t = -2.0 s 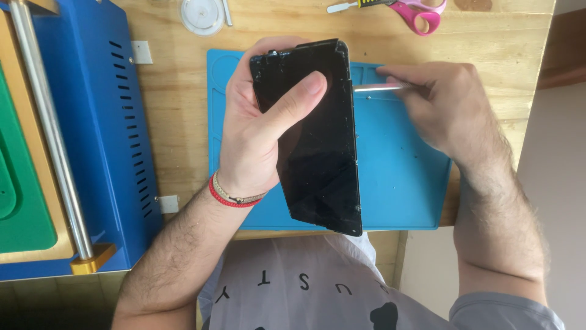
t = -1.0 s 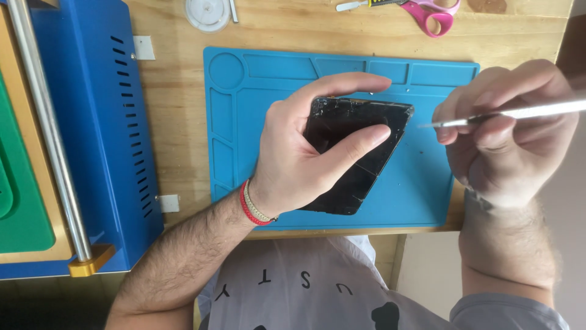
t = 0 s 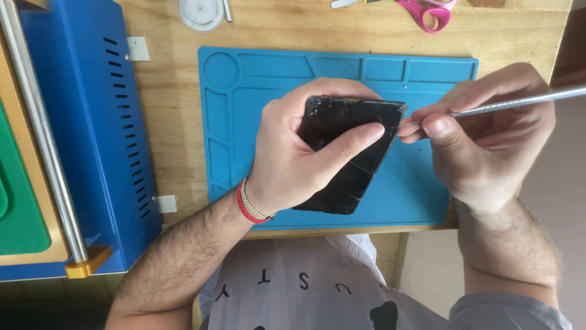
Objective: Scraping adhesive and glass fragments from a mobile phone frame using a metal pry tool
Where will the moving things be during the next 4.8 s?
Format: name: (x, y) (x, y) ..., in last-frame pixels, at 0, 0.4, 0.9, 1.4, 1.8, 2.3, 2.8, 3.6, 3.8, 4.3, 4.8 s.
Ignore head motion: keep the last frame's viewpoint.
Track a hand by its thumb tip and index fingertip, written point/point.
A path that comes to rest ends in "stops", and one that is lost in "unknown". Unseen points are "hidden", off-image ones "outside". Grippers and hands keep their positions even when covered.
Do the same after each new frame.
black phone with cracked screen: (346, 154) (350, 154) (360, 159) (360, 157) (357, 157) (354, 156) (353, 157) (340, 149) (350, 153) stops
silver metal pry tool: (502, 106) (509, 106) (514, 147) (510, 148) (507, 142) (496, 110) (491, 104) (481, 109) (502, 109) stops
left hand: (379, 126)/(373, 105) (380, 133)/(368, 115) (386, 147)/(370, 135) (390, 147)/(374, 137) (387, 141)/(371, 134) (385, 138)/(368, 131) (383, 135)/(368, 131) (373, 120)/(356, 117) (380, 127)/(360, 125) (381, 128)/(366, 125) (380, 131)/(363, 129)
right hand: (430, 118)/(459, 105) (469, 116)/(488, 100) (454, 146)/(450, 149) (454, 136)/(444, 146) (447, 136)/(452, 137) (430, 127)/(436, 119) (424, 126)/(431, 119) (408, 132)/(404, 137) (448, 112)/(445, 114) (431, 123)/(448, 110) (435, 120)/(453, 107)

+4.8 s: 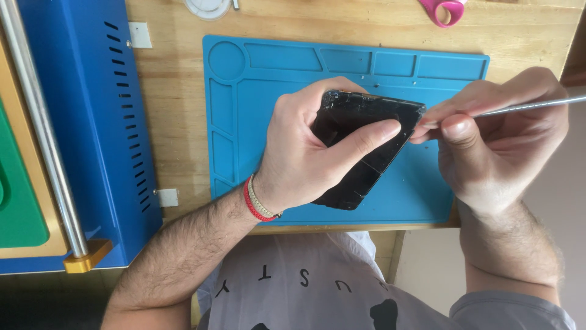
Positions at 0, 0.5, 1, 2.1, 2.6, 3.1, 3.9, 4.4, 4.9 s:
black phone with cracked screen: (363, 150) (359, 151) (358, 149) (355, 147) (344, 139) (348, 136) (343, 137) (342, 143) (351, 154)
silver metal pry tool: (517, 108) (513, 113) (507, 104) (500, 100) (481, 102) (524, 73) (530, 77) (451, 109) (519, 102)
left hand: (395, 126)/(375, 124) (394, 124)/(374, 123) (392, 125)/(376, 117) (390, 121)/(375, 121) (377, 104)/(353, 91) (379, 106)/(365, 102) (373, 102)/(349, 90) (378, 108)/(358, 103) (385, 117)/(368, 116)
right hand: (451, 116)/(468, 103) (442, 121)/(455, 113) (438, 117)/(450, 111) (424, 118)/(441, 110) (392, 143)/(401, 136) (464, 115)/(495, 93) (408, 116)/(497, 110) (399, 110)/(457, 130) (577, 104)/(472, 96)

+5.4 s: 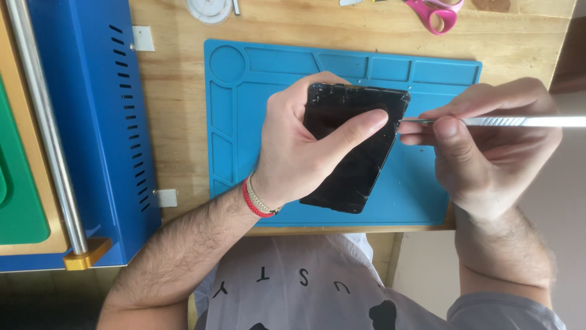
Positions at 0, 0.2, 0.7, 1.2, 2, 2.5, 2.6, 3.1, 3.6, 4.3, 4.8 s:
silver metal pry tool: (504, 121) (502, 123) (497, 118) (493, 115) (494, 109) (498, 109) (492, 113) (493, 113) (495, 108) (497, 112) (514, 98)
left hand: (383, 116)/(364, 111) (381, 116)/(364, 110) (378, 110)/(360, 108) (377, 109)/(359, 109) (379, 110)/(361, 105) (382, 117)/(367, 110) (379, 116)/(365, 109) (379, 114)/(363, 103) (384, 118)/(367, 108) (384, 119)/(366, 118) (378, 111)/(356, 101)
right hand: (439, 116)/(440, 113) (438, 117)/(441, 115) (446, 111)/(464, 105) (435, 111)/(449, 107) (435, 115)/(447, 102) (439, 110)/(453, 102) (430, 115)/(446, 105) (424, 117)/(424, 118) (433, 119)/(441, 111) (423, 125)/(433, 123) (465, 102)/(483, 89)

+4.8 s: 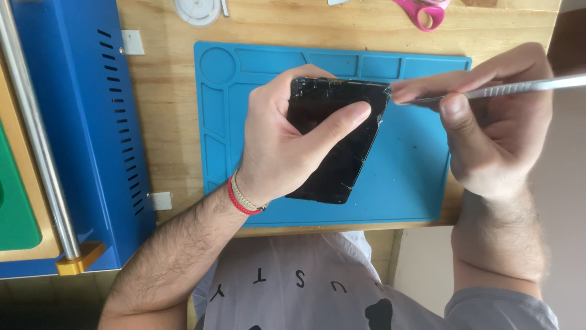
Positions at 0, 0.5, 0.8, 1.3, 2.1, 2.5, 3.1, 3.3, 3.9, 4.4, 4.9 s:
black phone with cracked screen: (333, 140) (341, 141) (342, 147) (351, 151) (353, 156) (358, 169) (360, 176) (359, 175) (355, 164) (348, 161) (348, 161)
silver metal pry tool: (499, 91) (458, 118) (484, 109) (495, 120) (486, 112) (473, 102) (495, 75) (420, 96) (525, 67) (472, 125) (475, 127)
left hand: (365, 108)/(345, 98) (371, 116)/(358, 110) (373, 118)/(358, 111) (381, 130)/(366, 127) (385, 137)/(371, 133) (392, 160)/(380, 136) (391, 167)/(378, 152) (384, 160)/(372, 156) (391, 153)/(376, 133) (388, 145)/(382, 128) (387, 149)/(378, 128)
right hand: (451, 96)/(469, 82) (382, 127)/(391, 129) (408, 93)/(409, 94) (409, 130)/(406, 107) (399, 133)/(410, 108) (401, 154)/(401, 99) (430, 67)/(445, 70) (361, 160)/(382, 85) (439, 86)/(451, 62) (392, 120)/(395, 115) (395, 124)/(396, 116)

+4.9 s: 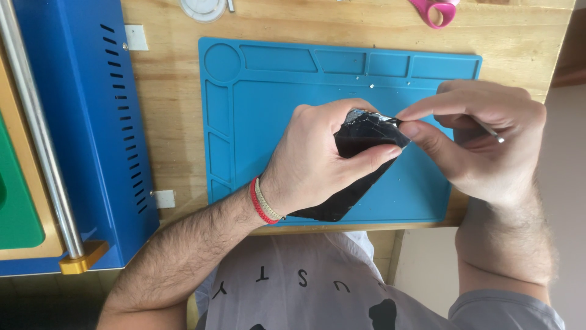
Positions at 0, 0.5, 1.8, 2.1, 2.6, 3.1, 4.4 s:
black phone with cracked screen: (355, 162) (355, 163) (353, 155) (363, 169) (367, 162) (368, 157) (368, 170)
silver metal pry tool: (487, 129) (479, 146) (426, 131) (487, 79) (402, 119) (525, 88) (500, 114)
left hand: (396, 150)/(387, 128) (393, 152)/(384, 133) (379, 144)/(362, 136) (400, 163)/(385, 144) (396, 160)/(387, 129) (392, 154)/(381, 135) (399, 164)/(388, 141)
right hand: (404, 124)/(405, 117) (401, 121)/(406, 124) (416, 116)/(403, 123) (431, 82)/(435, 88) (394, 128)/(372, 125) outside/(494, 78) (446, 124)/(448, 120)

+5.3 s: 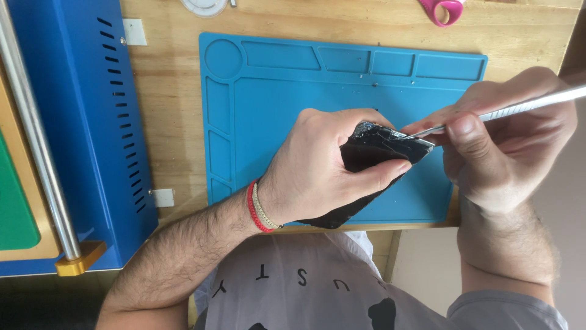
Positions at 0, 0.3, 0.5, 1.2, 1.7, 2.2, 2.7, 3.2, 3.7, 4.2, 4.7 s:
silver metal pry tool: (504, 112) (504, 113) (504, 112) (505, 113) (502, 113) (502, 112) (503, 113) (502, 115) (503, 109) (501, 112) (496, 103)
left hand: (403, 165)/(395, 144) (401, 163)/(394, 140) (401, 162)/(391, 138) (404, 162)/(395, 143) (403, 162)/(392, 138) (402, 162)/(394, 143) (404, 162)/(392, 142) (400, 162)/(391, 142) (402, 163)/(393, 147) (404, 165)/(392, 152) (393, 162)/(384, 155)
right hand: (461, 116)/(461, 111) (456, 120)/(461, 112) (448, 121)/(445, 122) (455, 121)/(460, 114) (449, 121)/(443, 120) (462, 117)/(463, 109) (447, 122)/(444, 128) (442, 124)/(447, 123) (459, 116)/(468, 109) (446, 127)/(445, 123) (436, 117)/(436, 118)

